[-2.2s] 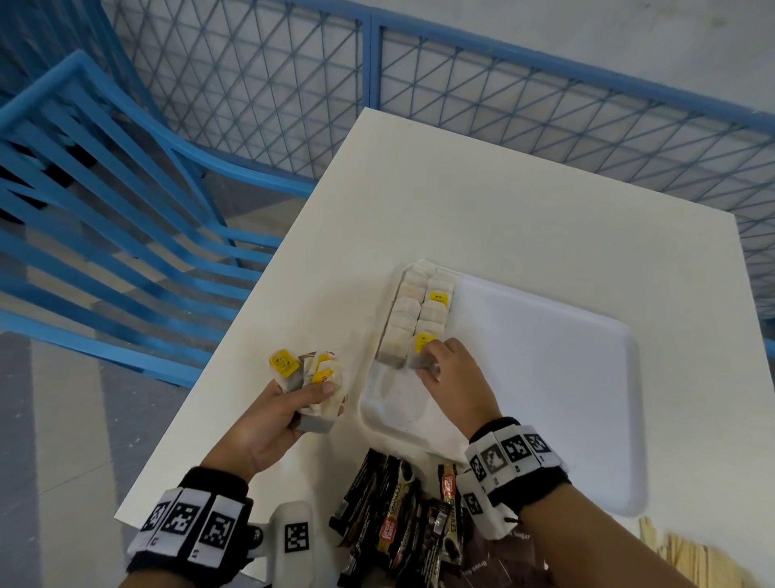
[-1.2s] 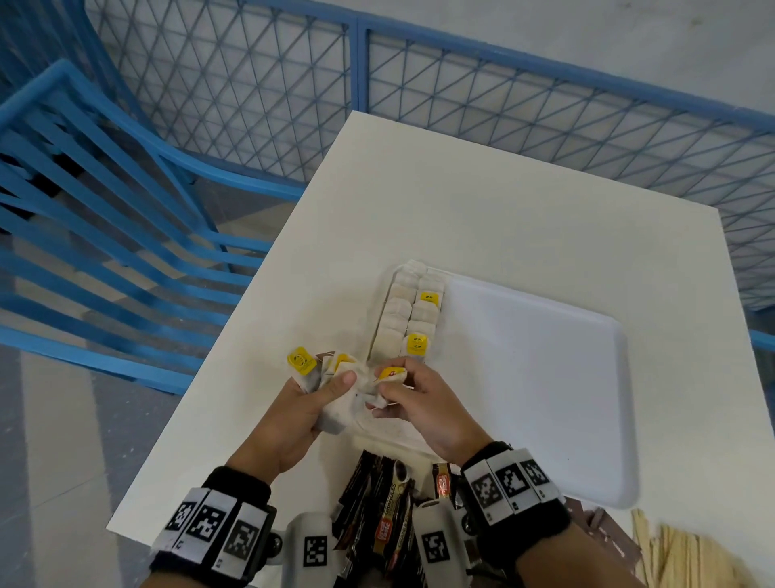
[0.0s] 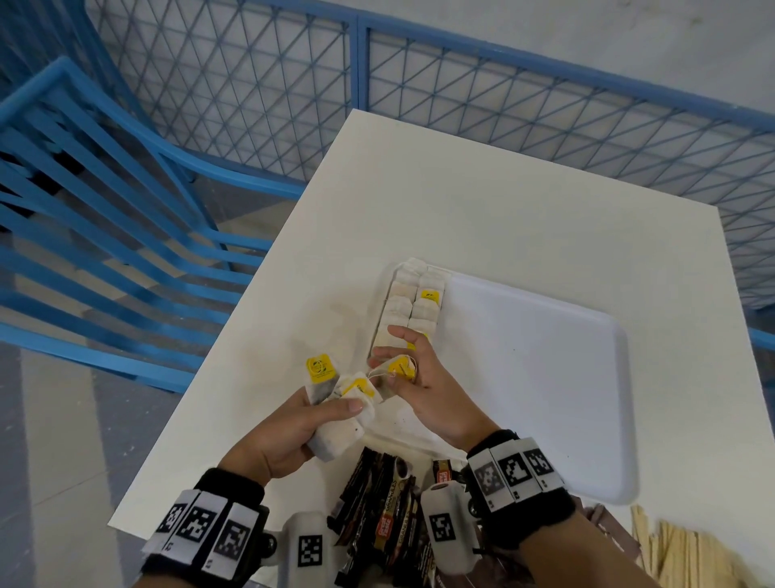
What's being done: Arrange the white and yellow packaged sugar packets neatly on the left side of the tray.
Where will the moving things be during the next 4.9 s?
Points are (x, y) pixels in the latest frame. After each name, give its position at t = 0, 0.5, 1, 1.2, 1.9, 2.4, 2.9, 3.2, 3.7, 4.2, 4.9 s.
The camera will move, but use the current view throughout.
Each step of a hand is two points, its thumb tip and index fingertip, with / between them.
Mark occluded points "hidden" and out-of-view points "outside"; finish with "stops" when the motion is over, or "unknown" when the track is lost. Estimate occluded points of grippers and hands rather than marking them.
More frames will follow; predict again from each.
bunch of white and yellow packets: (335, 409) (313, 403) (300, 394) (301, 393) (318, 386) (314, 385) (313, 385) (307, 385) (308, 383) (323, 380) (318, 382)
white packet with yellow tag: (398, 369) (390, 354) (376, 359) (377, 355) (382, 351) stops
white packet with yellow tag: hidden hidden hidden hidden hidden (382, 385) (425, 396) (425, 385) (409, 372) (414, 347) hidden
left hand: (362, 413)/(374, 391) (335, 388)/(343, 374) (320, 378)/(326, 363) (313, 376)/(325, 360) (331, 361)/(344, 354) (324, 367)/(332, 359) (323, 365)/(331, 359) (317, 367)/(325, 358) (318, 363)/(327, 358) (332, 362)/(341, 355) (333, 366)/(342, 372)
right hand: (384, 373)/(386, 330) (388, 357)/(396, 351) (378, 360)/(383, 352) (380, 353)/(384, 342) (331, 394)/(350, 390) (395, 388)/(398, 388) (426, 394)/(425, 383) (427, 375)/(412, 372) (399, 365)/(393, 349) (399, 345)/(399, 327) (387, 361)/(390, 359)

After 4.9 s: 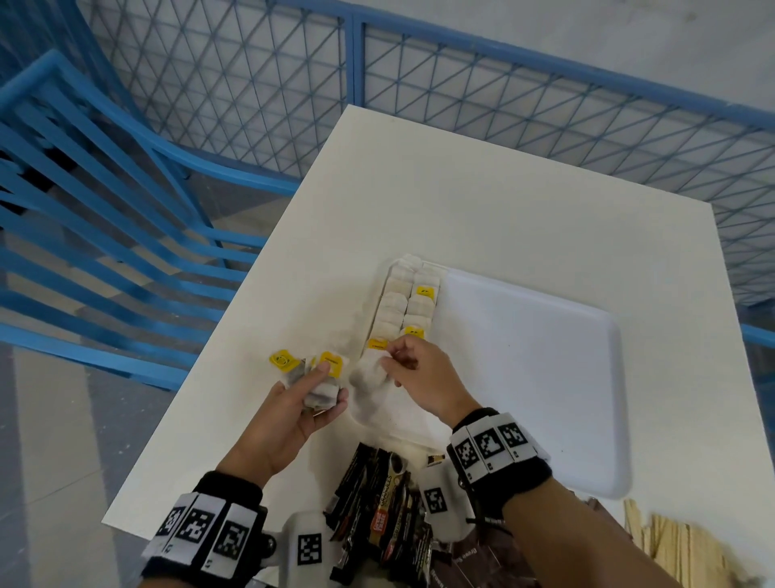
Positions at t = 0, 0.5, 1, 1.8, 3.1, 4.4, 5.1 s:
bunch of white and yellow packets: (312, 378) (297, 384) (313, 381) (327, 388) (323, 386) (324, 392) (332, 401)
white packet with yellow tag: hidden hidden hidden (366, 361) (408, 349) stops
left hand: (327, 362)/(336, 367) (303, 361)/(325, 373) (322, 363)/(336, 363) (344, 382)/(355, 371) (353, 382)/(352, 374) (344, 387)/(348, 378) (345, 395)/(358, 382)
right hand: (382, 357)/(385, 355) (366, 366)/(370, 365) (368, 348)/(376, 333) (365, 367)/(371, 364) (364, 369)/(367, 372) (360, 368)/(375, 359) (398, 373)/(402, 370)

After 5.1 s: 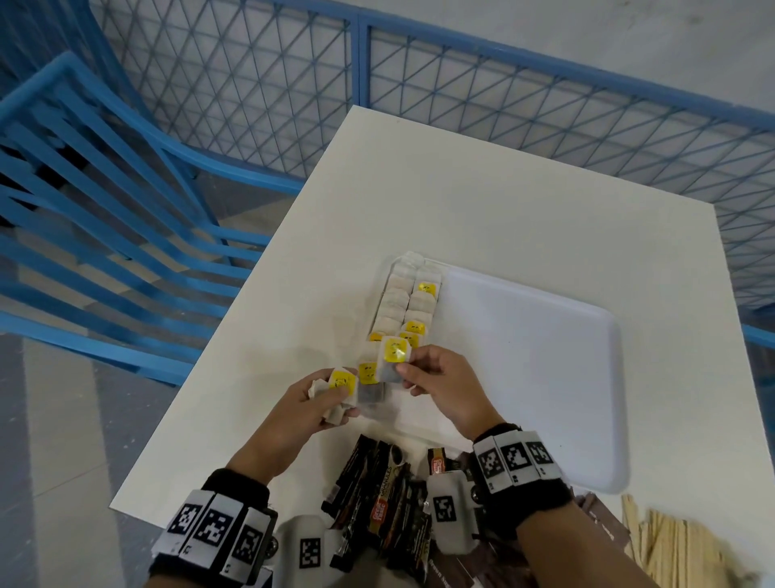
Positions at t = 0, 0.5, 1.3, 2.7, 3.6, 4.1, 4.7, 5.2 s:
bunch of white and yellow packets: (334, 393) (334, 390) (333, 394) (331, 391) (315, 390) (344, 393) stops
white packet with yellow tag: (395, 354) (399, 376) (401, 365) stops
white packet with yellow tag: hidden hidden (375, 387) hidden (397, 405) (397, 404) (405, 393) (399, 383)
white packet: hidden hidden hidden (351, 391) (357, 396) (370, 391) (374, 391) (370, 381)
left hand: (347, 387)/(360, 374) (350, 384)/(349, 372) (353, 385)/(360, 374) (359, 394)/(357, 382) (354, 387)/(341, 394) (370, 399)/(360, 405) (379, 404)/(362, 383) (367, 379)/(352, 381)
right hand: (399, 366)/(403, 364) (399, 389)/(414, 382) (374, 398)/(390, 400) (358, 395)/(366, 387) (356, 405)/(359, 392) (393, 422)/(404, 396) (401, 413)/(406, 399) (401, 396)/(416, 403)

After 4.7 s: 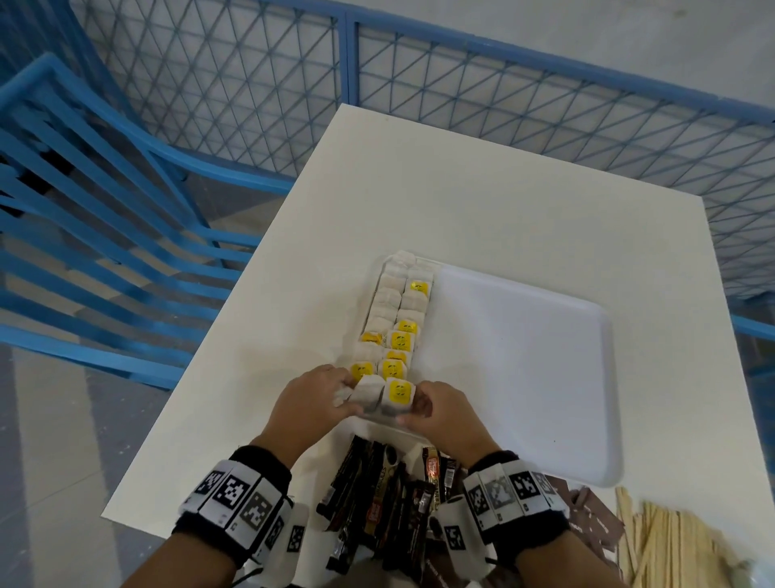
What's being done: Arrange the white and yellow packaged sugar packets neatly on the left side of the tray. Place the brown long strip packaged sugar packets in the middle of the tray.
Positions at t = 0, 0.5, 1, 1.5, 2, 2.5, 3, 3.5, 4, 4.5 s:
white packet with yellow tag: (398, 393) (393, 383) (391, 383) (392, 378) stops
white packet: hidden hidden hidden (339, 394) (341, 392) (366, 395) (364, 383) (368, 386) (363, 391) (363, 391)
white packet: hidden hidden hidden (376, 393) (408, 392) (393, 397) (393, 393) (393, 394) (392, 401) (392, 401)
left hand: (372, 405)/(355, 383) (359, 380)/(345, 382) (333, 376)/(347, 373) (345, 384)/(358, 385) (358, 403)/(356, 386) (366, 409)/(374, 392) (365, 409)/(358, 367) (366, 409)/(359, 399) (349, 448)/(328, 450) (365, 471)/(344, 468)
right hand: (394, 413)/(400, 399) (394, 396)/(410, 402) (391, 381)/(404, 383) (378, 383)/(382, 387) (404, 401)/(407, 383) (385, 402)/(386, 381) (387, 401)/(394, 357) (391, 400)/(404, 369) (453, 453)/(464, 467) (434, 475)/(463, 500)

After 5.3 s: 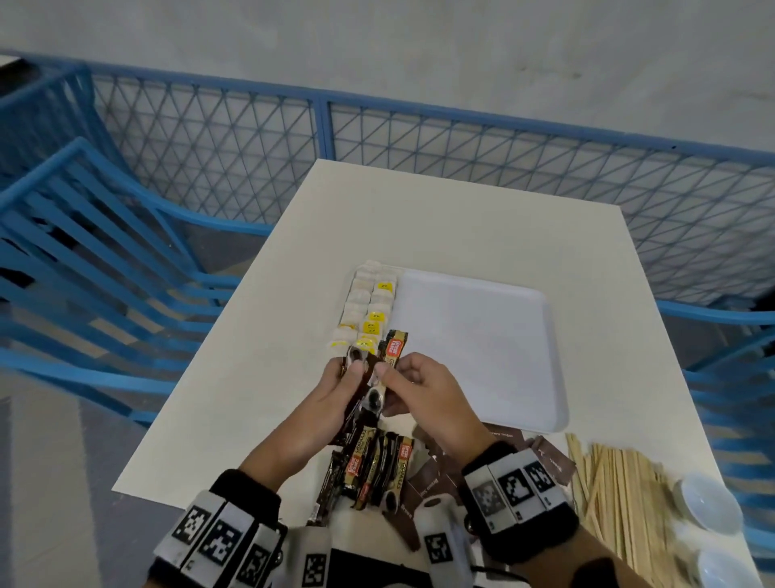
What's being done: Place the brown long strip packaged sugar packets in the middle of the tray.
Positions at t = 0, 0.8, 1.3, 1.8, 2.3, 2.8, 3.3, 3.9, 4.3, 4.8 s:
bunch of brown stick packets: (361, 394) (320, 429) (343, 444) (308, 400) (348, 365) (342, 335) (354, 329) (355, 312) (361, 295) (339, 301)
brown stick packet with red logo: hidden hidden (377, 473) (394, 410) (384, 368) (382, 333) (405, 319) (401, 311) (398, 296) (428, 276)
left hand: (361, 357)/(369, 367) (345, 427)/(335, 422) (343, 476)/(331, 442) (337, 416)/(325, 399) (376, 368)/(377, 353) (369, 350)/(371, 335) (378, 349)/(375, 331) (373, 327)/(368, 308) (374, 309)/(367, 292) (355, 310)/(344, 301)
right hand: (374, 366)/(384, 378) (376, 447)/(362, 431) (406, 495)/(388, 476) (385, 405)/(388, 411) (371, 370)/(358, 378) (368, 343)/(369, 337) (404, 322)/(417, 321) (429, 322)/(422, 321) (418, 307)/(415, 305) (442, 279)/(450, 279)

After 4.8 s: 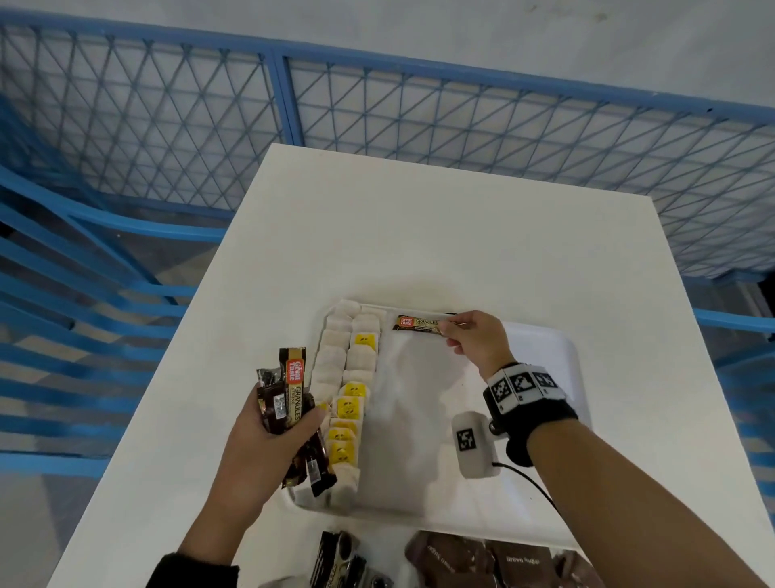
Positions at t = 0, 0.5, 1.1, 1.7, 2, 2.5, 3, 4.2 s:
bunch of brown stick packets: (294, 412) (307, 415) (307, 400) (296, 407) (296, 409) (338, 427) (304, 397) (312, 411)
brown stick packet with red logo: hidden hidden hidden (372, 400) (368, 405) (388, 404) (377, 414) (410, 337)
left hand: (322, 409)/(306, 393) (336, 410)/(321, 394) (339, 390)/(324, 376) (325, 398)/(324, 387) (338, 416)/(320, 389) (373, 442)/(361, 405) (346, 401)/(327, 381) (345, 405)/(338, 392)
right hand: (439, 323)/(449, 321) (428, 316)/(443, 319) (372, 369)/(385, 383) (386, 403)/(389, 402) (379, 418)/(390, 387) (392, 389)/(393, 367) (378, 426)/(371, 420) (434, 335)/(441, 340)

